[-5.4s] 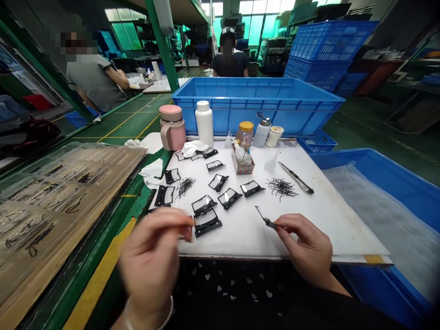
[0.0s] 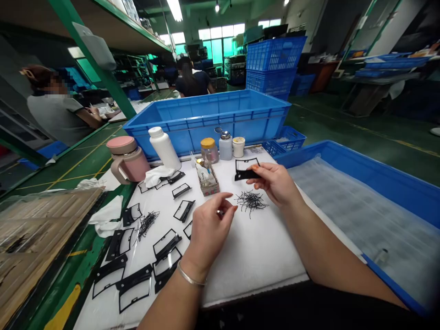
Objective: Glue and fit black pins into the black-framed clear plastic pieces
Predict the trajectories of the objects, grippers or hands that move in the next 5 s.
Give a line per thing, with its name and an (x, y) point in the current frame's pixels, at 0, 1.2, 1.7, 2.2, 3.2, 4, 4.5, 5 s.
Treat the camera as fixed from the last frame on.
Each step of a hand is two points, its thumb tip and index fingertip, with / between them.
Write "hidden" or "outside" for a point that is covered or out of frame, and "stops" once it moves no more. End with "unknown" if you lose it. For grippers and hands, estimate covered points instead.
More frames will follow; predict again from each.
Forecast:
black-framed clear plastic piece: (247, 170) hidden hidden (226, 175) (215, 187) (221, 187) (219, 190) (214, 190)

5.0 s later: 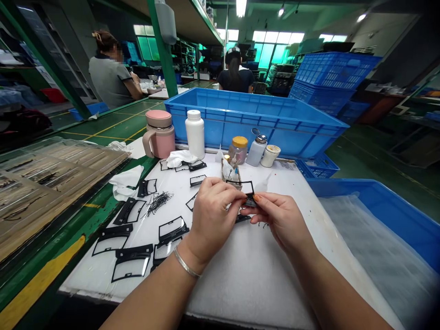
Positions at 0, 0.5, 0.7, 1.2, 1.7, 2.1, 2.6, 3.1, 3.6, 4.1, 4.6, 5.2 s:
left hand: (243, 197)/(248, 198) (241, 197)/(246, 197) (243, 198)/(247, 198) (242, 199)/(246, 200) (240, 198)/(245, 200) (240, 197)/(243, 199) (242, 197)/(244, 198) (242, 195)/(245, 197) (240, 197)/(245, 199) (240, 196)/(244, 198) (240, 192)/(233, 177) (240, 192)/(235, 178)

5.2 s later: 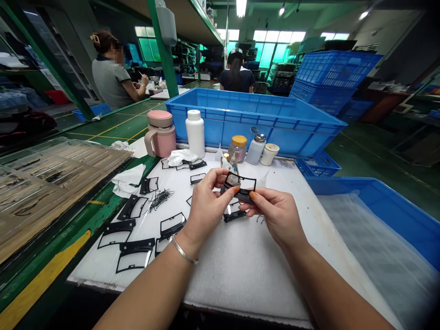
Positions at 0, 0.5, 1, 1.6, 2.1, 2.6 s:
left hand: (237, 187)/(233, 174) (236, 187)/(232, 173) (236, 188)/(233, 174) (240, 190)/(234, 171) (144, 196)/(151, 198) (146, 209)/(149, 210)

